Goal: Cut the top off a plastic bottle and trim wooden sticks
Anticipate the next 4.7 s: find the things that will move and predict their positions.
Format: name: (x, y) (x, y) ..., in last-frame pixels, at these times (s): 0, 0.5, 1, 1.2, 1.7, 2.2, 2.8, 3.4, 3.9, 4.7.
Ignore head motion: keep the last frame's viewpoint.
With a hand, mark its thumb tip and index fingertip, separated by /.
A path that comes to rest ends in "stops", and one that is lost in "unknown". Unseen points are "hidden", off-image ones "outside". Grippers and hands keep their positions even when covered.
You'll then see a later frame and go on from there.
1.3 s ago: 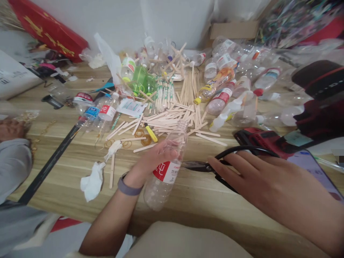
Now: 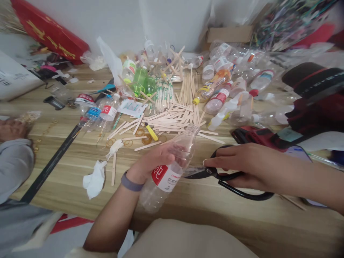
clear plastic bottle with red and white label: (168, 173) (168, 174) (168, 170) (168, 169) (169, 171) (169, 169) (170, 167) stops
black scissors: (223, 173) (218, 183) (214, 185) (214, 177) (218, 170) (212, 177) (212, 179) (211, 180) (212, 178) (213, 176)
left hand: (175, 158)/(186, 152) (170, 157)/(189, 152) (166, 151)/(186, 147) (168, 147)/(185, 146) (172, 151)/(186, 149) (172, 147)/(187, 147) (173, 147)/(187, 146) (175, 149)/(185, 144) (173, 148)/(183, 142) (175, 149)/(186, 145)
right hand: (224, 172)/(201, 169) (214, 183)/(196, 176) (212, 181)/(192, 172) (215, 175)/(197, 165) (217, 167)/(201, 163) (209, 177)/(195, 167) (210, 177)/(196, 169) (210, 177)/(198, 172) (204, 177)/(196, 171) (208, 173)/(198, 170)

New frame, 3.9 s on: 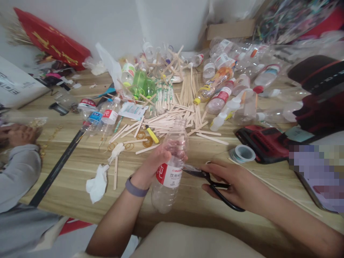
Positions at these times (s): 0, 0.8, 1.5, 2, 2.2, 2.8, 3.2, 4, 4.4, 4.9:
clear plastic bottle with red and white label: (170, 169) (171, 171) (171, 165) (172, 164) (171, 165) (174, 167) (174, 167) (172, 166) (172, 166) (177, 173)
black scissors: (214, 182) (215, 180) (213, 182) (212, 177) (213, 176) (213, 181) (211, 183) (215, 181) (218, 181) (224, 171)
left hand: (172, 152)/(183, 145) (174, 153)/(185, 148) (173, 152)/(179, 140) (171, 148)/(178, 139) (171, 145)/(178, 140) (172, 147)/(182, 143) (171, 146)/(180, 142) (166, 144)/(177, 141) (168, 149)/(179, 140) (183, 158)/(190, 150)
right hand: (206, 181)/(197, 175) (210, 176)/(200, 173) (208, 177)/(200, 176) (206, 174)/(199, 171) (205, 173)/(200, 168) (203, 176)/(201, 175) (201, 177)/(201, 180) (203, 179)/(202, 170) (208, 179)/(207, 168) (217, 169)/(217, 167)

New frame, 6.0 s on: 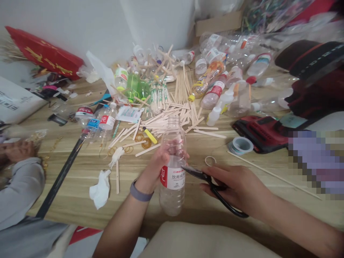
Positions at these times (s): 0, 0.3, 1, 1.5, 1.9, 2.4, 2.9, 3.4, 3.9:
black scissors: (214, 186) (214, 185) (214, 181) (213, 181) (215, 182) (216, 184) (214, 190) (219, 177) (216, 181)
left hand: (168, 154)/(182, 144) (167, 153)/(182, 144) (167, 150)/(183, 145) (167, 150)/(181, 144) (168, 150)/(182, 145) (171, 150)/(184, 145) (168, 151)/(181, 143) (163, 143)/(179, 143) (166, 142)/(178, 142)
right hand: (204, 180)/(202, 180) (201, 180)/(202, 177) (201, 190)/(203, 175) (199, 188)/(204, 177) (198, 191)/(201, 176) (196, 192)/(204, 182) (195, 192)/(206, 186) (204, 184)/(207, 168) (200, 184)/(205, 172)

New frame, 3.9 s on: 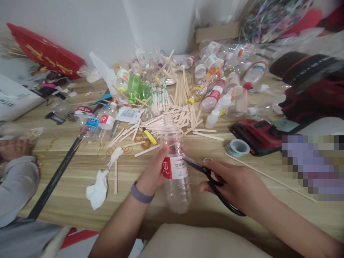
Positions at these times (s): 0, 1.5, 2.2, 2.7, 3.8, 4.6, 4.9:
clear plastic bottle with red and white label: (174, 165) (178, 164) (173, 154) (175, 166) (177, 160) (173, 151) (174, 154)
black scissors: (214, 181) (212, 193) (227, 190) (228, 189) (219, 172) (228, 180) (229, 182)
left hand: (167, 142)/(178, 143) (172, 154)/(179, 140) (177, 161)/(169, 137) (160, 151)/(177, 142) (164, 149)/(175, 137) (185, 170)/(171, 140) (194, 173)/(175, 144)
right hand: (199, 184)/(204, 173) (193, 194)/(198, 191) (231, 165)/(211, 184) (210, 192)/(207, 180) (209, 171)/(210, 160) (210, 179)/(214, 170) (210, 180)/(214, 175)

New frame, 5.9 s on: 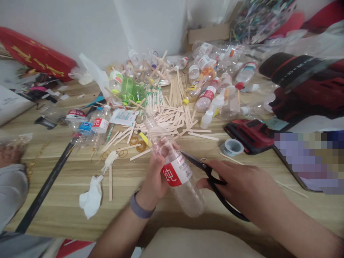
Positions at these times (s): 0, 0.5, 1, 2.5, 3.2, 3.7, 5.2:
clear plastic bottle with red and white label: (174, 168) (169, 177) (170, 179) (174, 181) (173, 179) (175, 178) (177, 176)
black scissors: (214, 179) (219, 175) (224, 173) (223, 181) (217, 190) (217, 188) (214, 193)
left hand: (160, 153)/(167, 143) (157, 146)/(180, 149) (163, 148)/(182, 149) (170, 154)/(187, 155) (166, 153)/(185, 152) (168, 153)/(183, 150) (166, 156)/(176, 148)
right hand: (197, 176)/(208, 172) (208, 183)/(209, 166) (216, 183)/(214, 166) (217, 200)/(209, 176) (203, 203)/(205, 184) (201, 203)/(202, 177) (195, 200)/(205, 190)

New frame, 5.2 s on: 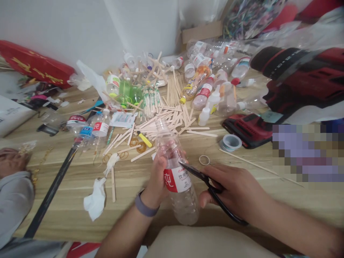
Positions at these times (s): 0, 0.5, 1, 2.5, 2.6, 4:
clear plastic bottle with red and white label: (176, 173) (176, 170) (185, 174) (193, 162) stops
black scissors: (213, 188) (213, 186) (239, 173) (233, 180) (233, 179) (232, 188)
left hand: (164, 155)/(174, 146) (161, 160)/(169, 143) (168, 144)/(189, 155) (176, 161)/(192, 155) (177, 160)/(193, 156) (177, 160)/(190, 157)
right hand: (194, 196)/(205, 186) (194, 192)/(203, 184) (240, 179)/(228, 164) (224, 196)/(222, 171) (224, 194)/(222, 170) (224, 210)/(223, 185)

